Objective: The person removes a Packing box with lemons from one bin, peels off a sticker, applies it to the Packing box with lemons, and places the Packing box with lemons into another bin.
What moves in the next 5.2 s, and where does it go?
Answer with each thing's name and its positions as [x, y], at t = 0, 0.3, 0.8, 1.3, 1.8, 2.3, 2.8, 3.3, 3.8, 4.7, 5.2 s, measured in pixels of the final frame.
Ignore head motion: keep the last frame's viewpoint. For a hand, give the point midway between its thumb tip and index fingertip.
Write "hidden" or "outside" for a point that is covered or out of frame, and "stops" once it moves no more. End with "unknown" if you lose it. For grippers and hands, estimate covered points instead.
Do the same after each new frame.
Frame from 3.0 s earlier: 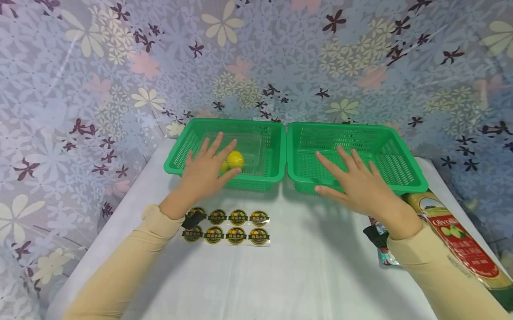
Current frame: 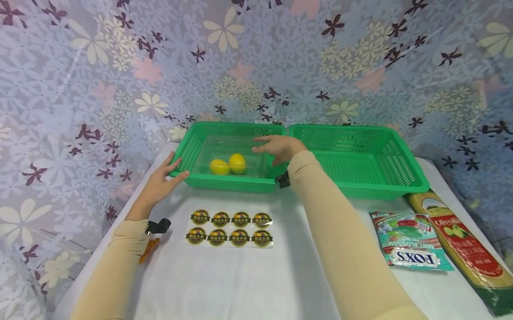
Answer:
clear plastic box with lemons: [232, 156] [232, 156] [232, 156] [233, 157] [231, 157] [233, 154] [236, 149] [241, 147] [258, 149] [295, 174] [310, 192]
right hand: [259, 145] [258, 147] [258, 149] [260, 153] [260, 151] [262, 149] [269, 142] [276, 139] [297, 142] [337, 166] [353, 186]

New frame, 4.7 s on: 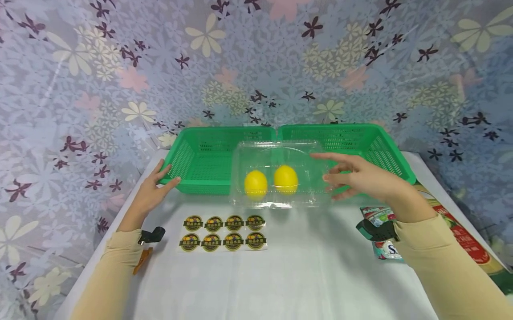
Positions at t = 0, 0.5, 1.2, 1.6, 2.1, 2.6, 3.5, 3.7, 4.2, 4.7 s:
clear plastic box with lemons: [280, 174] [296, 191] [310, 218] [325, 225] [330, 228] [327, 226] stops
right hand: [322, 164] [338, 183] [355, 207] [367, 218] [368, 220] [367, 217] [363, 199] [346, 189] [294, 182] [259, 184]

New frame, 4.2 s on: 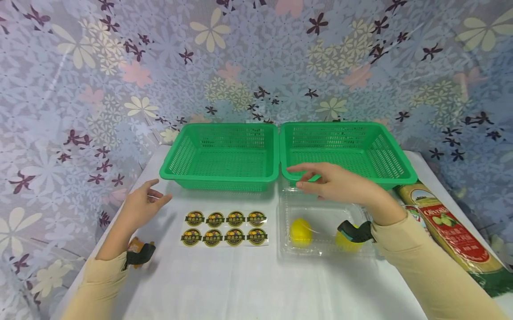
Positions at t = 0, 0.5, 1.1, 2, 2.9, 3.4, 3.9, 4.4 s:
round black and gold sticker: [195, 219] [195, 219] [195, 219] [195, 219] [194, 212] stops
left hand: [173, 184] [181, 205] [187, 215] [190, 216] [193, 211] stops
right hand: [297, 179] [262, 181] [220, 195] [207, 211] [205, 208] [203, 203] stops

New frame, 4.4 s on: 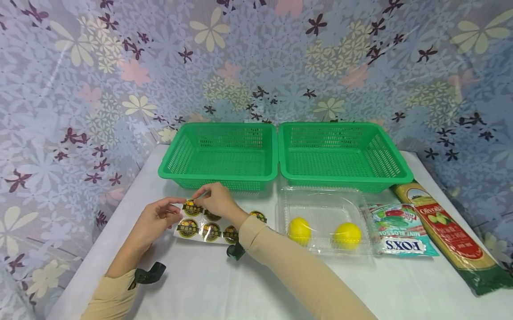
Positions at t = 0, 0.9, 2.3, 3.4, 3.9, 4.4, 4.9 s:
round black and gold sticker: [192, 207] [192, 207] [239, 194] [301, 196] [319, 202] [320, 204] [323, 208]
left hand: [192, 207] [192, 209] [193, 216] [217, 203] [285, 205] [317, 207] [320, 209]
right hand: [201, 200] [201, 200] [246, 187] [309, 189] [328, 193] [331, 196] [326, 196]

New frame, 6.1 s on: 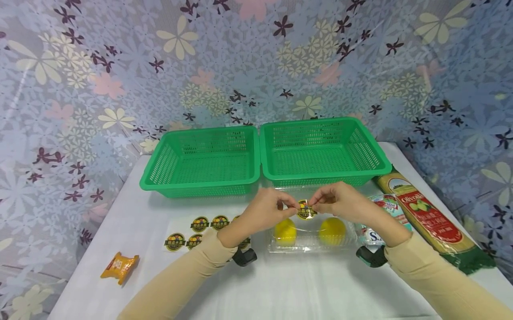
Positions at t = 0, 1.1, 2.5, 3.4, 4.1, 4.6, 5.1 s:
left hand: [304, 211] [306, 210] [307, 217] [303, 219] [294, 213] [282, 205] [282, 209]
right hand: [317, 207] [317, 206] [317, 216] [322, 219] [332, 207] [360, 177] [368, 168]

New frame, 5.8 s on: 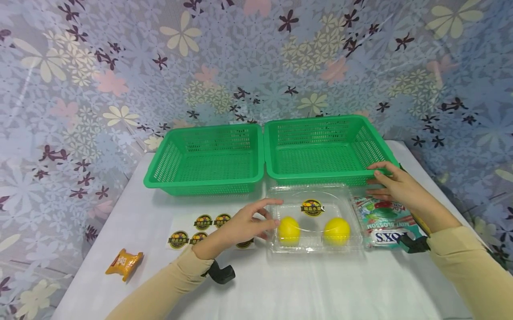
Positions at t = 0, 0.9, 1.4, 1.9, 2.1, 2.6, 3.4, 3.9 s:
clear plastic box with lemons: [313, 219] [313, 218] [317, 215] [312, 190] [307, 172] [305, 143] [315, 143] [321, 150]
round black and gold sticker: [312, 208] [310, 205] [313, 202] [307, 178] [301, 160] [301, 129] [313, 135] [320, 142]
left hand: [288, 213] [284, 208] [282, 203] [276, 182] [271, 165] [276, 135] [297, 135] [305, 143]

